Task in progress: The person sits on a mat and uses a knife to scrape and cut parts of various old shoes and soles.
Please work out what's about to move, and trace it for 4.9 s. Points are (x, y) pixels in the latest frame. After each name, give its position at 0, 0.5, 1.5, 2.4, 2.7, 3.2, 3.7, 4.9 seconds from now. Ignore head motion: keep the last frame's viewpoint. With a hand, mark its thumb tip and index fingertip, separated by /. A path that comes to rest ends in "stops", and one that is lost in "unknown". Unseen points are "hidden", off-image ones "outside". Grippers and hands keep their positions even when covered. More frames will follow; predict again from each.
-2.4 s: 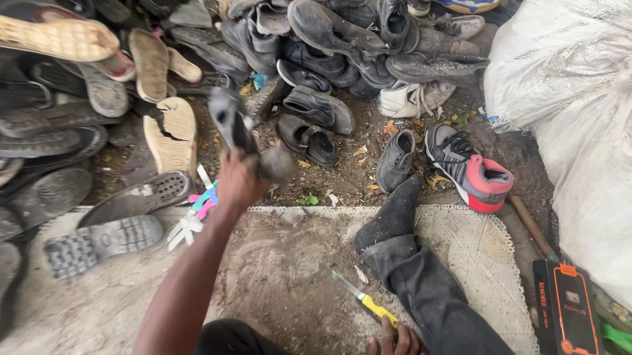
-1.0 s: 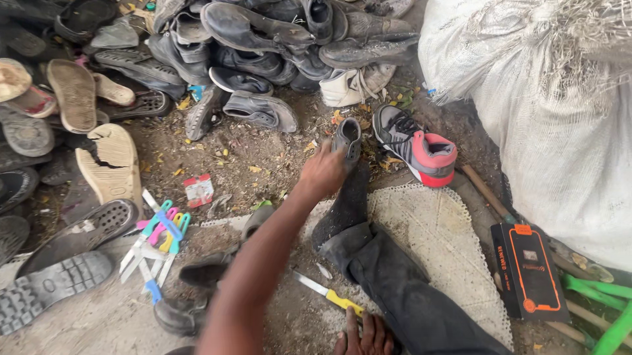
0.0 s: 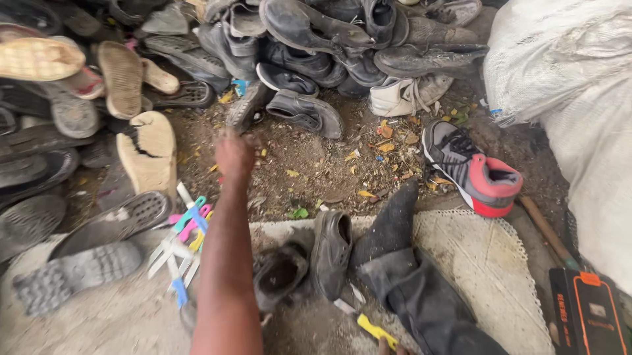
yellow-handled knife: (363, 320) (363, 320) (363, 320) (363, 320) (363, 320) (363, 320) (363, 320) (389, 338)
dusty black slip-on shoe: (248, 106) (250, 125) (303, 207) (277, 210) stops
dusty grey shoe: (305, 112) (305, 112) (347, 194) (337, 202) (337, 202) (346, 198) (353, 200) (353, 200)
large black leather loafer: (312, 26) (312, 26) (312, 26) (312, 26) (304, 42) (288, 171) stops
left hand: (246, 137)/(233, 131) (252, 141)/(240, 161) (308, 213)/(310, 204) (331, 272)/(306, 238) (331, 269)/(308, 238) (334, 273)/(320, 240) (346, 285)/(327, 254) (279, 297)/(265, 294)
right hand: (378, 342)/(387, 322) (382, 342)/(391, 324) (373, 333)/(382, 318) (332, 117)/(337, 91) (333, 84)/(339, 70) (323, 223)/(328, 210) outside/(410, 348) outside/(410, 348)

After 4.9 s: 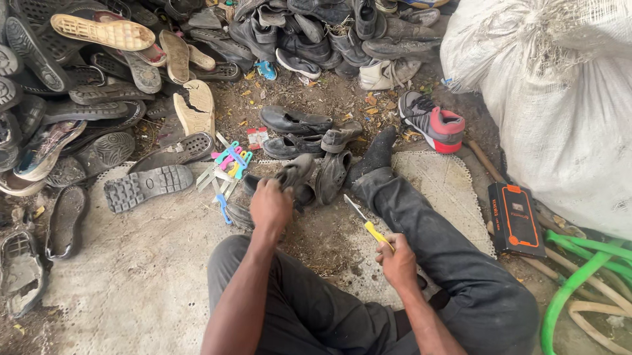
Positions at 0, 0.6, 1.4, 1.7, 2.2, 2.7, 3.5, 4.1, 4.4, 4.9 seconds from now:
yellow-handled knife: (369, 226) (375, 224) (374, 223) (369, 226) (354, 228) (337, 211) (355, 241) (349, 230) (340, 226) (337, 237)
small black Mary Jane shoe: (290, 176) (323, 218) (326, 203) (331, 200) (328, 198) (327, 197) (332, 200) stops
left hand: (290, 187)/(280, 187) (321, 235)/(314, 234) (331, 225)/(319, 212) (329, 212)/(328, 210) (327, 211)/(325, 209) (326, 211)/(325, 208) (332, 215)/(329, 215) (333, 214)/(326, 216) (332, 213)/(325, 214) (331, 209)/(326, 212)
right hand: (383, 242)/(386, 239) (386, 239)/(382, 231) (386, 237)/(382, 234) (374, 237)/(375, 233) (357, 239)/(358, 229) (342, 228)/(338, 211) (355, 250)/(360, 236) (350, 238)/(354, 226) (342, 233)/(343, 226) (338, 247)/(340, 239)

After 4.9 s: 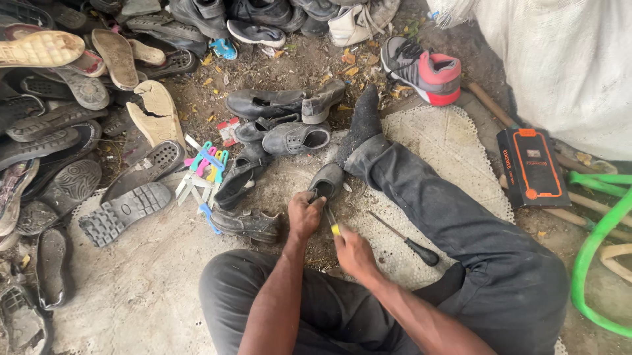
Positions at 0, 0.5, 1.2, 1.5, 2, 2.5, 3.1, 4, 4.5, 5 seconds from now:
yellow-handled knife: (335, 228) (339, 237) (336, 249) (335, 240) (343, 239) (342, 228) (339, 237) (335, 238) (342, 237) (343, 228)
left hand: (323, 199)/(318, 203) (321, 197)/(316, 203) (323, 194)/(317, 200) (322, 192)/(320, 199) (335, 207)/(332, 207) (335, 205)/(335, 203) (332, 197)/(332, 195) (329, 192)/(327, 186) (342, 215)/(337, 206) (344, 207)/(341, 204)
right hand: (337, 238)/(338, 228) (339, 244)/(341, 231) (339, 257)/(340, 243) (338, 252)/(340, 245) (345, 247)/(347, 233) (343, 234)/(340, 235) (339, 244)/(339, 241) (333, 244)/(336, 238) (341, 243)/(341, 240) (343, 232)/(338, 229)

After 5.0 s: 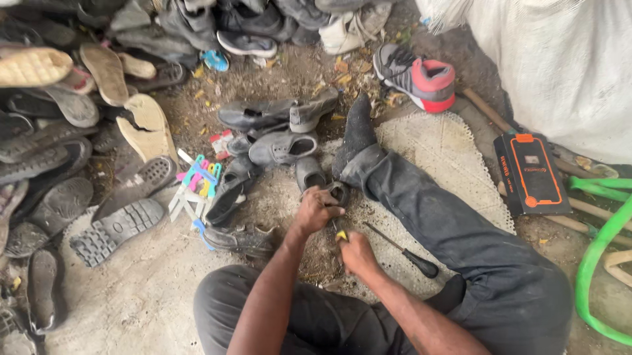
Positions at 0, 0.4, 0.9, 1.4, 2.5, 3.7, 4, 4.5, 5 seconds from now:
yellow-handled knife: (341, 235) (343, 251) (334, 233) (358, 231) (340, 229) (352, 232) (346, 227) (346, 244) (336, 243)
small black Mary Jane shoe: (318, 183) (319, 184) (312, 183) (310, 204) (311, 202) (323, 196) (323, 196) (314, 195) (312, 193)
left hand: (342, 213)/(339, 210) (345, 205)/(341, 207) (339, 190)/(340, 195) (345, 215)/(338, 214) (331, 191)/(332, 189) (328, 223)/(320, 212) (331, 221)/(329, 212) (327, 210)/(321, 208) (326, 205)/(321, 205)
right hand: (342, 239)/(337, 235) (339, 253)/(337, 249) (330, 239)/(325, 238) (357, 235)/(356, 231) (340, 238)/(341, 236) (350, 236)/(350, 230) (342, 230)/(346, 229) (340, 245)/(342, 241) (338, 252)/(334, 252)

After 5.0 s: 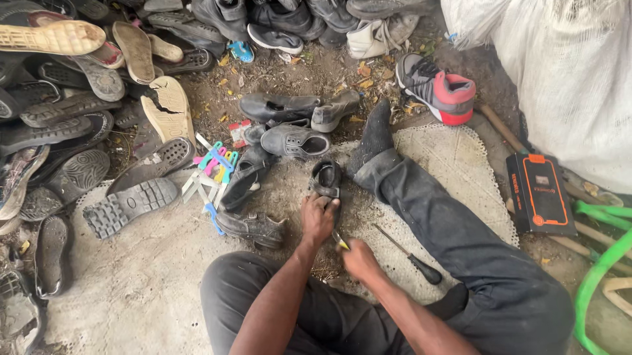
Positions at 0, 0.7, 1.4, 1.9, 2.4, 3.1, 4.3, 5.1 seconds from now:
yellow-handled knife: (343, 244) (356, 242) (364, 241) (359, 245) (350, 243) (354, 218) (347, 242) (338, 231)
small black Mary Jane shoe: (324, 191) (324, 205) (325, 210) (321, 210) (317, 211) (312, 203) (316, 201) (313, 197)
left hand: (336, 204)/(331, 205) (339, 220)/(332, 218) (348, 234)/(349, 224) (351, 216)/(348, 211) (343, 200)/(338, 198) (350, 210)/(345, 200) (332, 175)/(325, 176) (363, 202)/(341, 188)
right hand: (344, 253)/(340, 252) (355, 248)/(353, 243) (361, 249)/(360, 243) (358, 252)/(358, 246) (350, 249)/(349, 246) (353, 225)/(355, 223) (345, 244)/(344, 242) (334, 234)/(333, 236)

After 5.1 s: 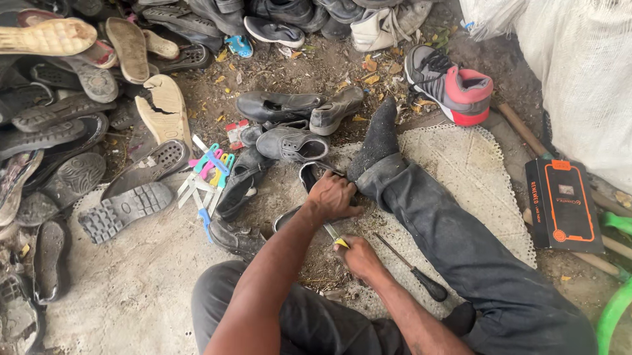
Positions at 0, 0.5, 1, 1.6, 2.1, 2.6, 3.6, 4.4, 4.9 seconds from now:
yellow-handled knife: (339, 242) (314, 273) (358, 238) (370, 238) (360, 238) (357, 229) (355, 242) (360, 227) (362, 230)
small black Mary Jane shoe: (311, 207) (310, 210) (311, 218) (312, 215) (310, 216) (313, 213) (311, 221) hidden hidden
black shoe upper with strap: hidden hidden (246, 173) (286, 192) (284, 192) (285, 188) hidden hidden hidden
small black shoe: (242, 183) (242, 183) (242, 183) (242, 183) (242, 183) (242, 183) (242, 183) (242, 183) (234, 165)
left hand: (364, 212)/(342, 195) (367, 205)/(345, 197) (279, 187)/(265, 197) (333, 228)/(318, 197) (334, 228)/(318, 196) (300, 202)/(300, 183) (192, 296)/(176, 298) (75, 116)/(2, 89) (247, 186)/(243, 184)
right hand: (334, 244)/(333, 246) (310, 280)/(315, 279) (357, 245)/(360, 227) (370, 248)/(375, 228) (358, 243)/(360, 226) (356, 238)/(356, 221) (353, 249)/(351, 231) (362, 236)/(363, 221) (363, 237)/(363, 223)

